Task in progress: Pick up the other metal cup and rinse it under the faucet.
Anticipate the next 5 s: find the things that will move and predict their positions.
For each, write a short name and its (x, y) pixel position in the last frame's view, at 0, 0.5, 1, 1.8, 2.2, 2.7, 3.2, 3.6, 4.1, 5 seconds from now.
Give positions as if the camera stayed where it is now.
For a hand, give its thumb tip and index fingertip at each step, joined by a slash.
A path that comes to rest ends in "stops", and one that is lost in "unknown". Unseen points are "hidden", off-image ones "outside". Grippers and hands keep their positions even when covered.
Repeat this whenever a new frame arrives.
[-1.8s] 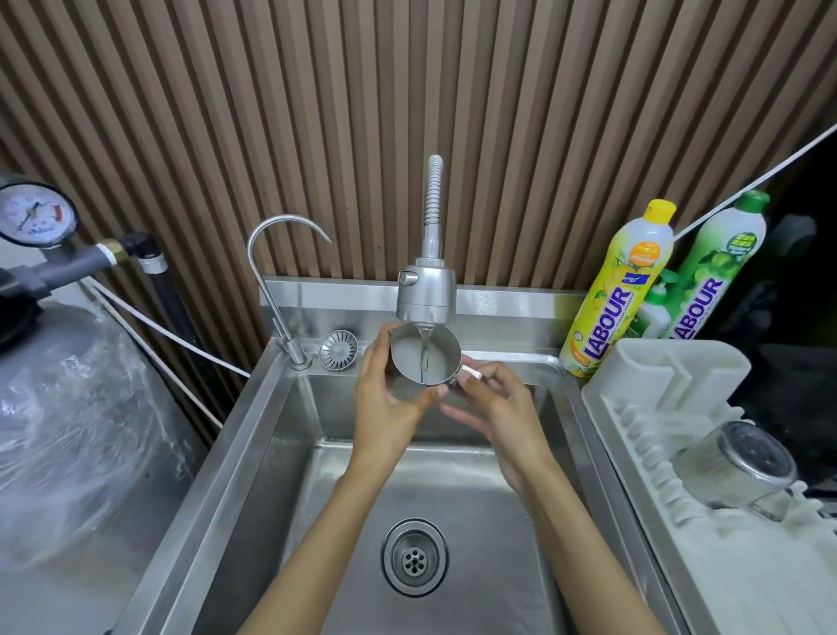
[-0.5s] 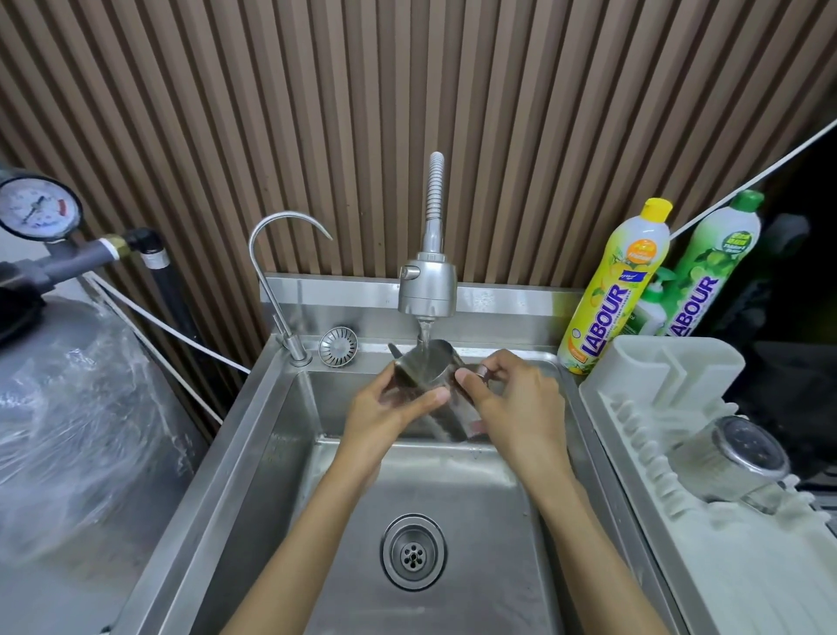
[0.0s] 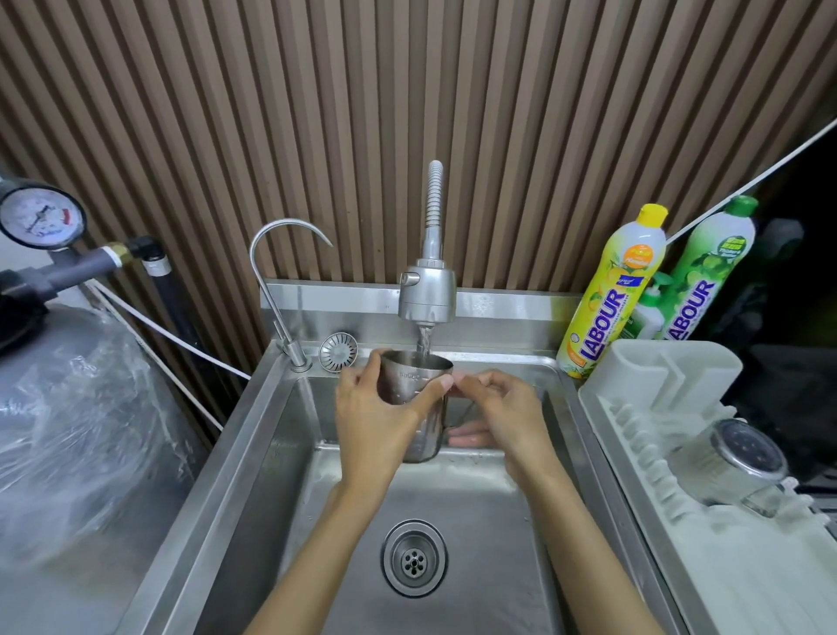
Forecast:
stainless steel cup with handle: (417, 402) (418, 358) (435, 395) (431, 404) (412, 358) (436, 392) (405, 389) (437, 385) (401, 383) (455, 360)
left hand: (454, 378)/(404, 357) (453, 386)/(411, 324) (451, 407)/(435, 374) (443, 375)/(431, 378) (455, 376)/(395, 324) (453, 406)/(434, 377) (458, 374)/(383, 337) (456, 402)/(428, 367) (451, 373)/(381, 333) (410, 431)/(415, 418)
right hand: (450, 373)/(460, 393) (450, 373)/(464, 389) (450, 376)/(469, 394) (452, 361)/(473, 381) (448, 368)/(453, 382) (464, 375)/(477, 390) (441, 375)/(444, 390) (460, 370)/(479, 386) (438, 376)/(441, 390) (437, 402)/(424, 381)

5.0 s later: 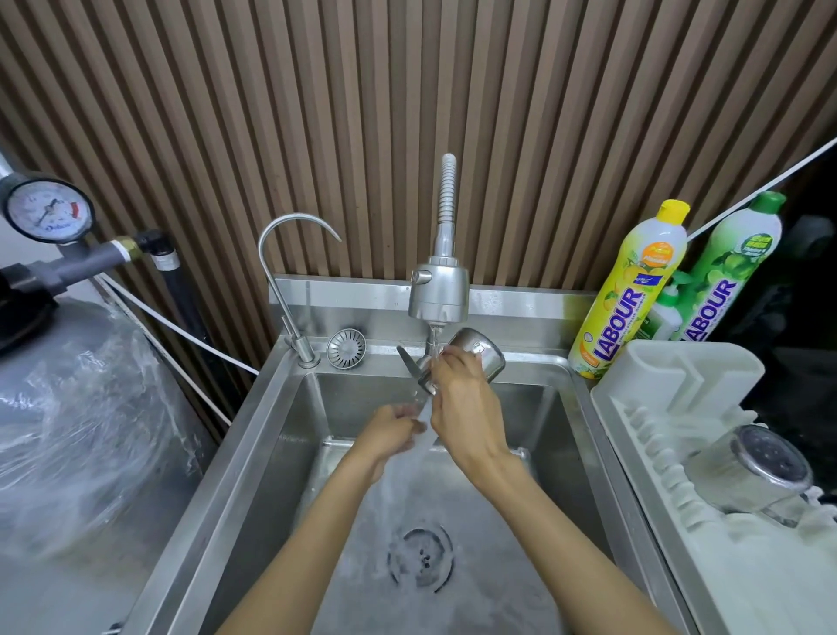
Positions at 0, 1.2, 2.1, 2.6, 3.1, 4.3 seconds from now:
stainless steel cup with handle: (466, 360) (451, 417) (454, 389) (428, 420) (426, 364) (434, 425)
left hand: (418, 431)/(424, 418) (469, 420)/(439, 396) (473, 404)/(448, 380) (459, 406)/(417, 375) (456, 403)/(418, 335) (463, 404)/(425, 393)
right hand: (447, 403)/(433, 381) (470, 376)/(486, 396) (469, 364)/(486, 380) (463, 390)/(467, 406) (463, 379)/(478, 390) (465, 382)/(479, 401)

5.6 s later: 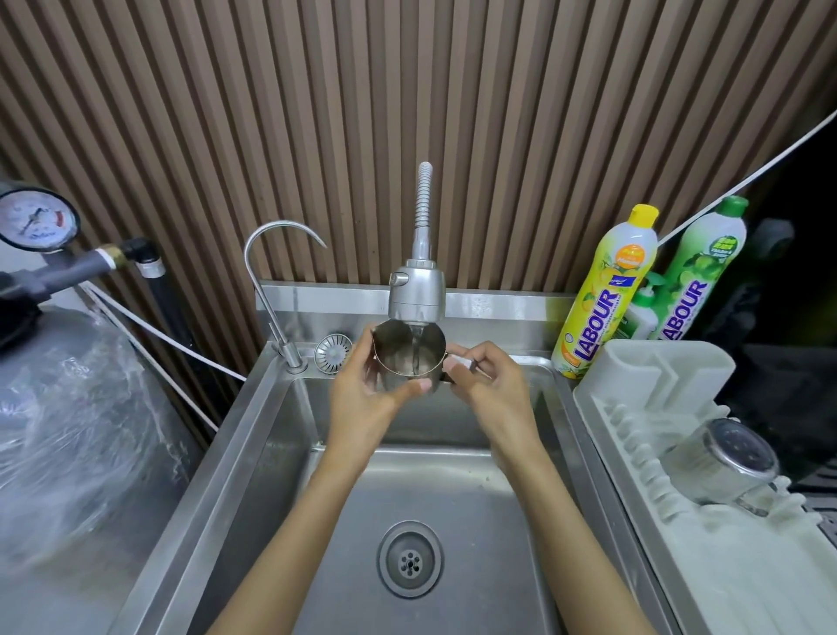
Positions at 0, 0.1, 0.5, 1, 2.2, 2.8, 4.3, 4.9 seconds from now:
stainless steel cup with handle: (409, 355) (401, 357) (422, 404) (396, 360) (407, 408) (393, 361) (416, 391) (455, 368)
left hand: (438, 385)/(406, 334) (434, 386)/(393, 330) (435, 382)/(404, 393) (433, 389)/(386, 331) (430, 374)/(395, 398) (432, 374)/(386, 326) (421, 436)/(416, 410) (402, 436)/(411, 416)
right hand: (446, 360)/(457, 372) (437, 364)/(446, 376) (440, 355)/(455, 376) (433, 372)/(443, 385) (439, 362)/(453, 386) (431, 368)/(433, 384) (429, 376)/(428, 369) (437, 394)/(424, 386)

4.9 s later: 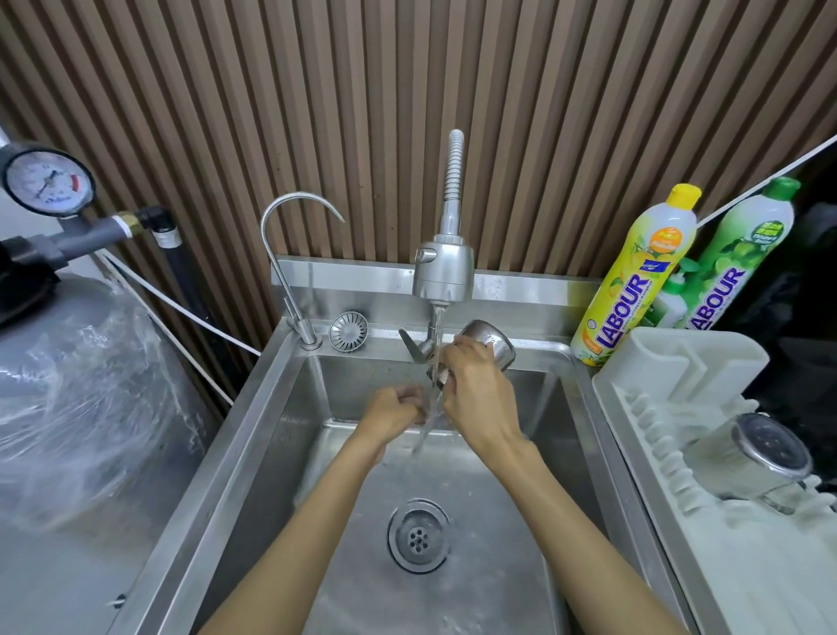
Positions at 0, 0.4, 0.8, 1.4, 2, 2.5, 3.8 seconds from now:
stainless steel cup with handle: (476, 351) (432, 365) (423, 385) (421, 345) (426, 334) (449, 386) (421, 373)
left hand: (418, 417)/(428, 398) (460, 398)/(419, 340) (449, 374)/(419, 337) (459, 363)/(407, 307) (459, 363)/(417, 308) (456, 369)/(442, 362) (462, 360)/(407, 321)
right hand: (457, 377)/(444, 368) (469, 364)/(487, 372) (461, 353)/(468, 374) (461, 348)/(463, 365) (465, 340)/(483, 355) (468, 339)/(488, 360) (459, 356)/(464, 372)

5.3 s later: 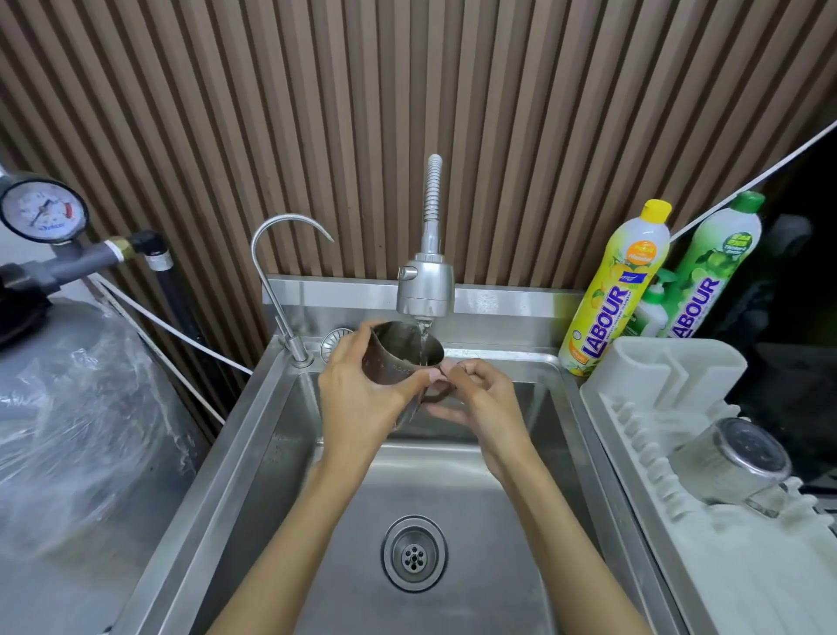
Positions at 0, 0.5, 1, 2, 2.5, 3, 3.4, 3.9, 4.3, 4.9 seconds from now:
stainless steel cup with handle: (400, 361) (437, 368) (401, 398) (436, 397) (403, 354) (450, 382) (407, 340) (439, 373) (443, 361) (433, 371)
left hand: (446, 373)/(400, 329) (443, 380)/(434, 350) (440, 368)/(404, 357) (445, 378)/(428, 379) (448, 358)/(400, 321) (451, 372)/(442, 356) (452, 359)/(409, 306) (436, 380)/(436, 356) (407, 426)/(416, 415) (434, 426)/(427, 403)
right hand: (442, 363)/(442, 375) (456, 341)/(472, 354) (437, 366)/(449, 388) (455, 352)/(473, 373) (445, 354)/(449, 372) (468, 345)/(490, 366) (448, 352)/(452, 367) (451, 352)/(469, 368) (441, 374)/(430, 374) (455, 364)/(459, 365)

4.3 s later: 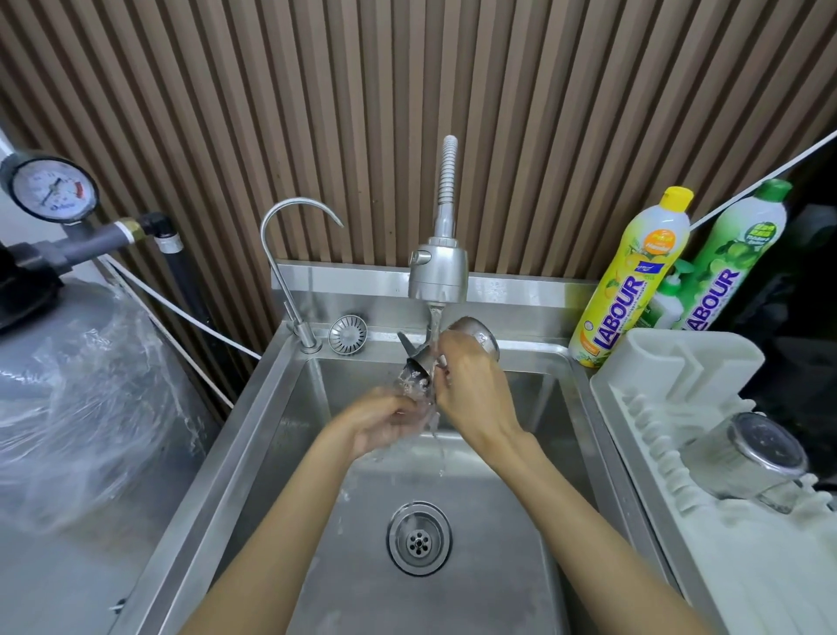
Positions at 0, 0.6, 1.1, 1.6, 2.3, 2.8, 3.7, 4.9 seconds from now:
stainless steel cup with handle: (454, 348) (443, 359) (425, 348) (437, 339) (462, 371) (421, 383) (425, 391) (432, 337)
left hand: (415, 414)/(424, 403) (443, 414)/(436, 391) (465, 376)/(418, 319) (467, 366)/(432, 315) (474, 391)/(451, 355) (458, 373)/(400, 326) (465, 377)/(414, 347) (464, 368)/(432, 320)
right hand: (452, 362)/(440, 362) (466, 353)/(469, 353) (466, 350)/(477, 365) (476, 339)/(490, 351) (480, 342)/(496, 356) (463, 358)/(465, 375) (465, 360)/(471, 379) (470, 340)/(486, 353)

